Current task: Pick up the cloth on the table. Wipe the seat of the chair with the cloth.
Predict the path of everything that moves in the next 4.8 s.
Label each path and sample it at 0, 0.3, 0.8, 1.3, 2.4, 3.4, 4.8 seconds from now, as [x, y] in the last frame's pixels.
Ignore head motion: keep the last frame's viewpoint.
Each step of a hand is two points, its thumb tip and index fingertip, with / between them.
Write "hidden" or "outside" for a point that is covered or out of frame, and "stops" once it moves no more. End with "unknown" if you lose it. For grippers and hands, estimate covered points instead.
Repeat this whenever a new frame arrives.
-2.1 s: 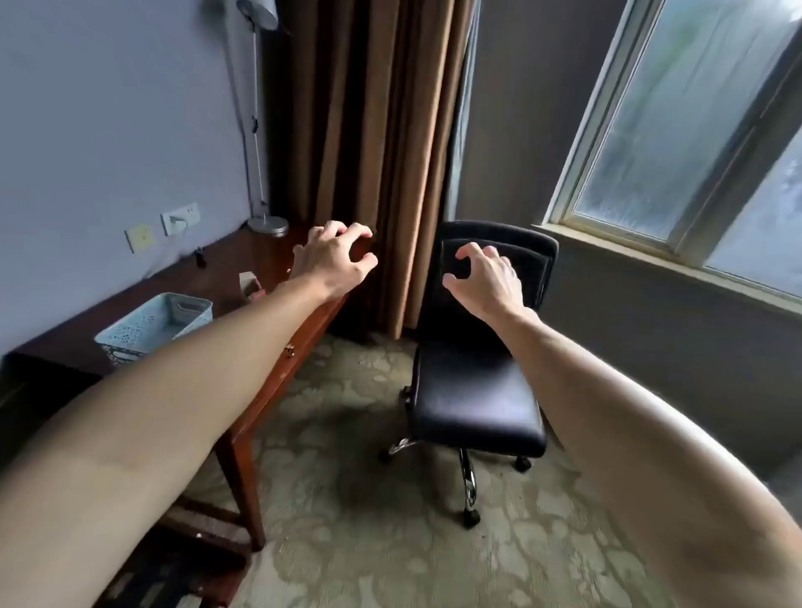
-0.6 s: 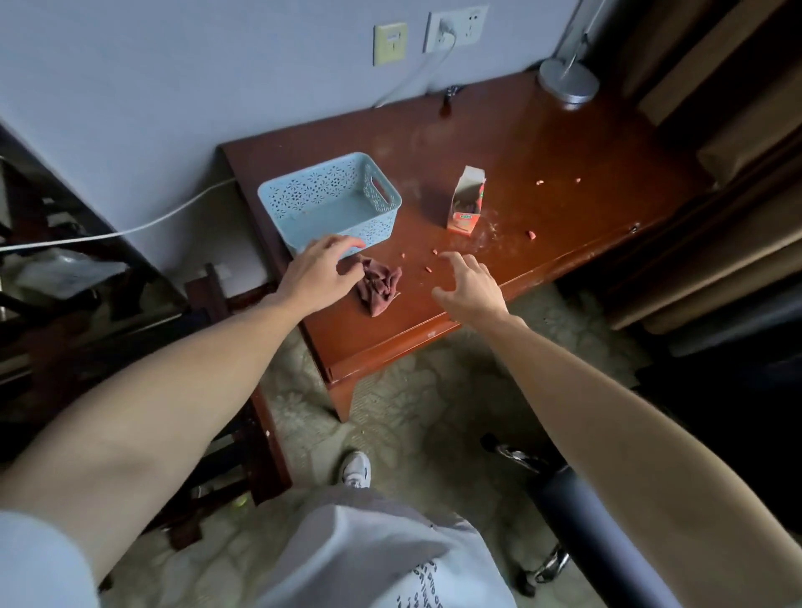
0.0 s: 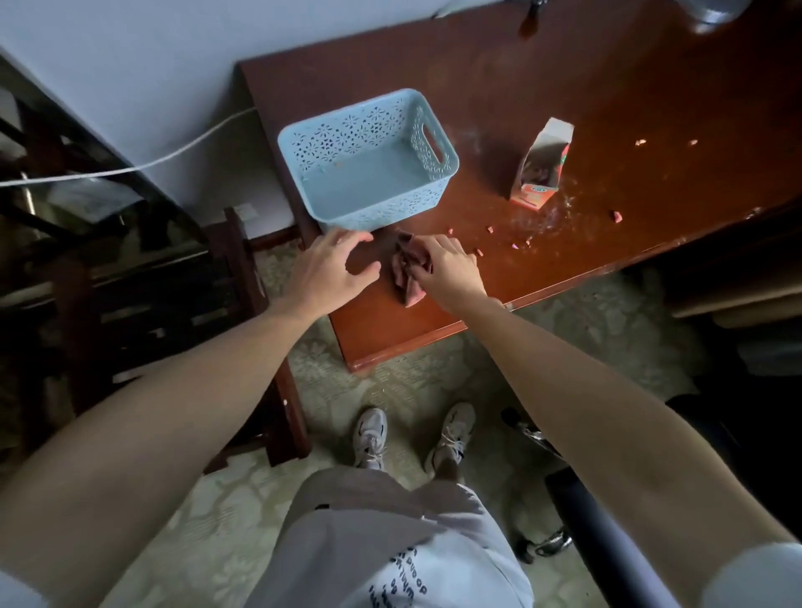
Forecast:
pink cloth: [409, 270] [406, 275] [413, 276] [446, 263] [645, 373] outside outside
left hand: [379, 266]/[370, 242] [376, 266]/[365, 240] [412, 267]/[399, 231] [436, 261]/[428, 262] [675, 372]/[647, 338] outside outside
right hand: [414, 266]/[414, 241] [420, 259]/[422, 258] [437, 245]/[431, 242] [479, 236]/[475, 233] [752, 382]/[738, 384] outside outside

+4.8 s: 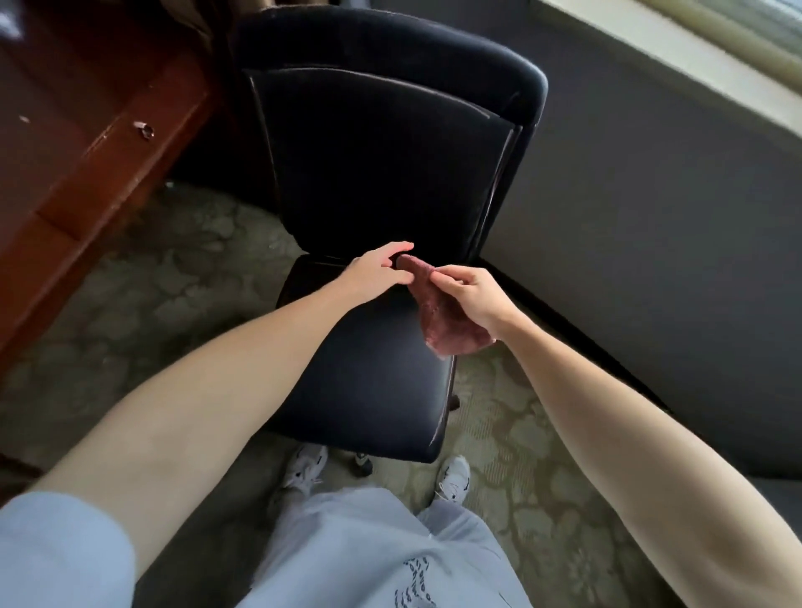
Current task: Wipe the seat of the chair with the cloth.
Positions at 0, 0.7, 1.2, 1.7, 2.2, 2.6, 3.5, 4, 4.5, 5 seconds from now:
pink cloth: [442, 316] [485, 405] [461, 406] [480, 367] [450, 362] [431, 360] [440, 356] [442, 364] [444, 354] [443, 344]
black office chair: [376, 270] [376, 270] [376, 270] [376, 270] [376, 270] [376, 270] [371, 333] stops
left hand: [412, 275]/[412, 242] [441, 371]/[435, 364] [423, 384]/[421, 393] [455, 363]/[456, 368] [433, 362]/[427, 367] [419, 356]/[411, 356] [424, 362]/[406, 347] stops
right hand: [432, 274]/[419, 276] [482, 396]/[484, 396] [483, 380]/[487, 385] [480, 333]/[486, 342] [447, 334]/[448, 328] [427, 331]/[425, 319] [438, 344]/[434, 322] [439, 353]/[435, 332] [443, 342]/[443, 320] [439, 328]/[436, 308]

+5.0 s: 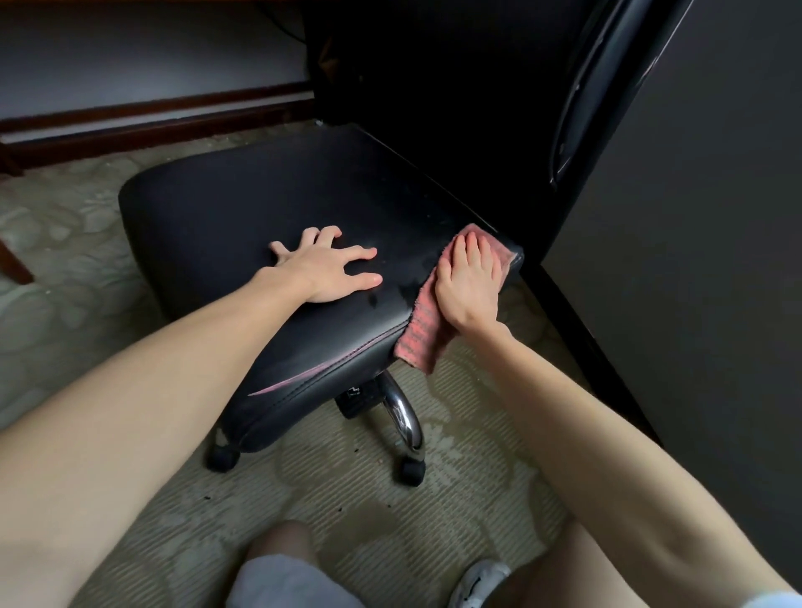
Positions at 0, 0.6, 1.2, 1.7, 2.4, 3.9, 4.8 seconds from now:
pink cloth: [441, 301] [459, 289] [436, 295] [422, 321] [428, 314] [443, 307] [413, 337]
left hand: [378, 276]/[371, 250] [388, 272]/[380, 246] [372, 276]/[363, 240] [389, 276]/[376, 239] [409, 277]/[402, 238] [404, 281]/[401, 242] [350, 302]/[345, 259]
right hand: [449, 255]/[465, 233] [467, 244]/[477, 224] [435, 250]/[434, 229] [438, 283]/[453, 253] [455, 276]/[489, 257] [462, 275]/[483, 250] [423, 300]/[443, 272]

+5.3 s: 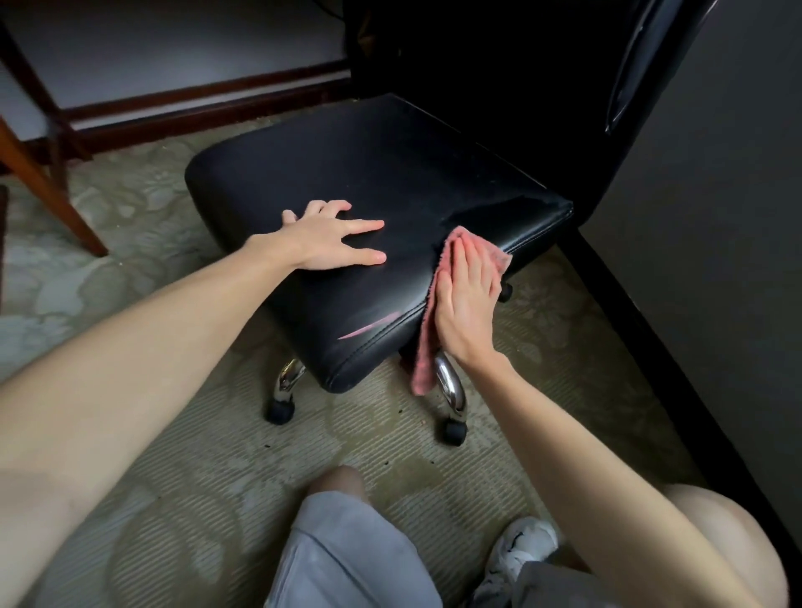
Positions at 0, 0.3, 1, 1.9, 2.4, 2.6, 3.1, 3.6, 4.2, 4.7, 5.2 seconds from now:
pink cloth: [447, 303] [369, 340] [424, 315] [339, 344] [418, 313] [386, 321] [446, 289] [515, 258] [436, 283] [461, 275] [502, 255]
black office chair: [395, 201] [394, 197] [396, 202] [401, 203] [403, 202] stops
left hand: [383, 255]/[380, 224] [380, 255]/[375, 225] [376, 259]/[373, 227] [371, 257]/[370, 226] [374, 259]/[371, 227] [367, 259]/[366, 226] [371, 260]/[371, 229] [366, 261]/[367, 230] [370, 260]/[371, 230] [373, 261]/[376, 233] [387, 259]/[386, 225]
right hand: [450, 267]/[460, 237] [345, 330]/[369, 285] [424, 292]/[437, 258] [311, 363]/[293, 332] [395, 293]/[422, 256] [388, 297]/[398, 260] [429, 264]/[430, 237] [537, 219]/[551, 202] [427, 228]/[429, 199] [471, 239]/[492, 214] [525, 212]/[554, 200]

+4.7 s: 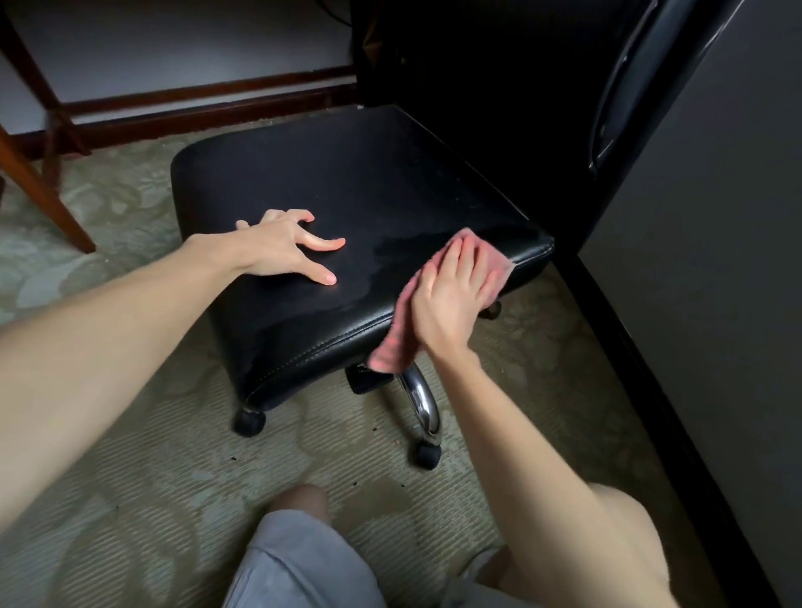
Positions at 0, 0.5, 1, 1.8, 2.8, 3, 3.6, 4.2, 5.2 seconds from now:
pink cloth: [430, 298] [478, 278] [498, 264] [482, 202] [474, 209] [448, 191] [454, 189] [468, 200] [392, 178]
black office chair: [376, 217] [376, 217] [382, 198] [388, 160] [390, 147] [386, 146] [383, 149] [387, 152] [377, 159]
left hand: [335, 280]/[343, 249] [349, 279]/[354, 242] [385, 220]/[388, 181] [391, 183]/[405, 149] [373, 166]/[388, 134] [373, 166]/[388, 135] [373, 170]/[383, 139] [373, 171]/[386, 138] [339, 163]/[346, 132]
right hand: [440, 262]/[466, 235] [503, 234]/[535, 223] [502, 211]/[529, 194] [434, 171]/[447, 147] [487, 156]/[508, 148] [445, 142]/[461, 131] [450, 142]/[464, 132] [475, 148]/[490, 143] [387, 134]/[397, 121]

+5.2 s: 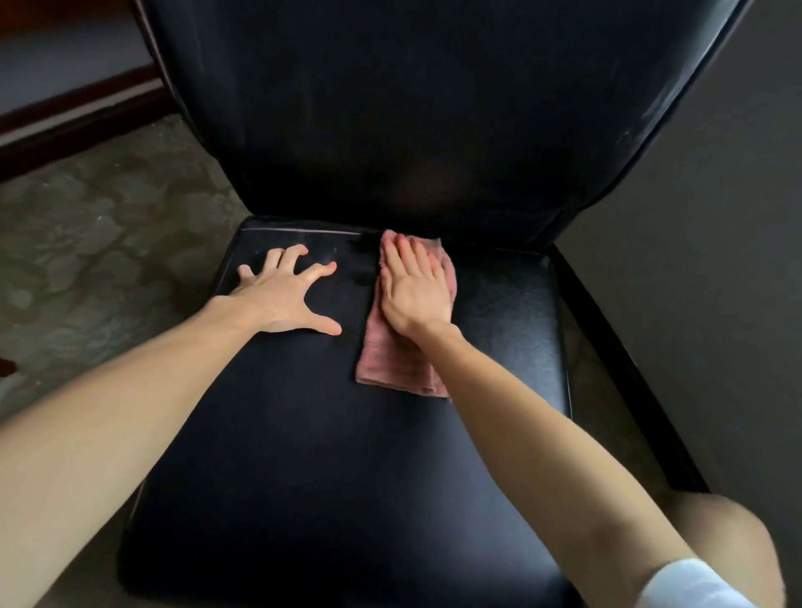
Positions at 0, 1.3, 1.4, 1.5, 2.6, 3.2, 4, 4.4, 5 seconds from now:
pink cloth: [403, 321] [412, 308] [418, 310] [425, 313] [387, 308] [412, 307] [338, 309] [243, 323] [250, 315]
black office chair: [382, 301] [378, 292] [373, 292] [373, 292] [372, 288] [372, 289] [371, 283] stops
left hand: [340, 328]/[331, 261] [338, 336]/[320, 270] [329, 335]/[314, 270] [311, 335]/[299, 267] [300, 339]/[273, 267] [303, 339]/[274, 267] [349, 278]/[344, 243] [239, 281]/[225, 248] [246, 267]/[249, 238]
right hand: [388, 267]/[393, 236] [379, 261]/[384, 228] [390, 265]/[394, 233] [400, 266]/[409, 233] [353, 260]/[347, 230] [381, 261]/[378, 228] [380, 253]/[381, 230] [343, 273]/[348, 241] [345, 273]/[347, 242]

